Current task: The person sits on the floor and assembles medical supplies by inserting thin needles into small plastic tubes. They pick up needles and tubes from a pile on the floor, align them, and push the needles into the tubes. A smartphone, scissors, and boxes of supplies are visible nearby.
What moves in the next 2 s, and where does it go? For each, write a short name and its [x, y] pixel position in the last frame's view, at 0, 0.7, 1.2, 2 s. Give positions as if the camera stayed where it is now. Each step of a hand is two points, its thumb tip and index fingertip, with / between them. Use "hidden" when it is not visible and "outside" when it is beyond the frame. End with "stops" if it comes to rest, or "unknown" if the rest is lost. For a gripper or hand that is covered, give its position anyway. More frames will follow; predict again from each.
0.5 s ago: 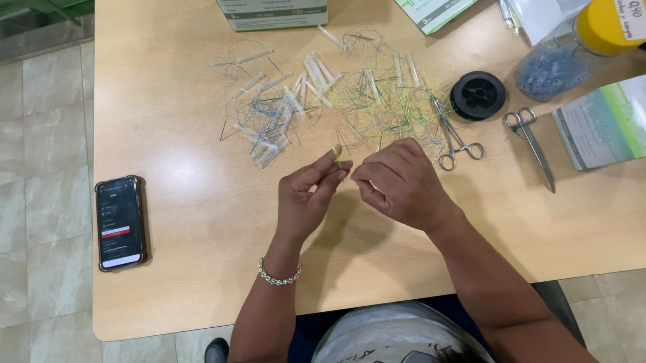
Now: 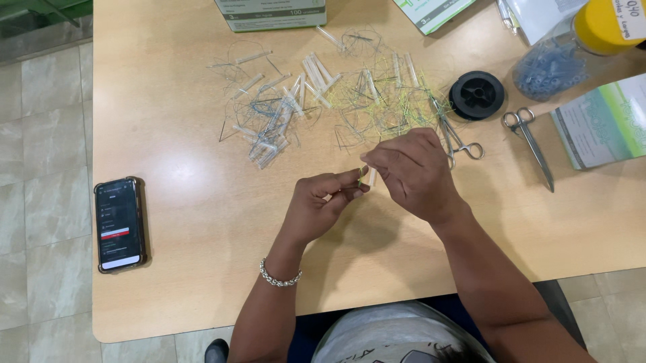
yellow-green thread with needle: [360, 179] [338, 169] [324, 158] [353, 171]
left hand: [362, 194]/[364, 173] [343, 186]/[341, 158] [333, 171]/[322, 143] [356, 189]/[356, 163]
right hand: [372, 159]/[367, 158] [357, 170]/[355, 170] [352, 175]/[354, 181] [390, 146]/[387, 148]

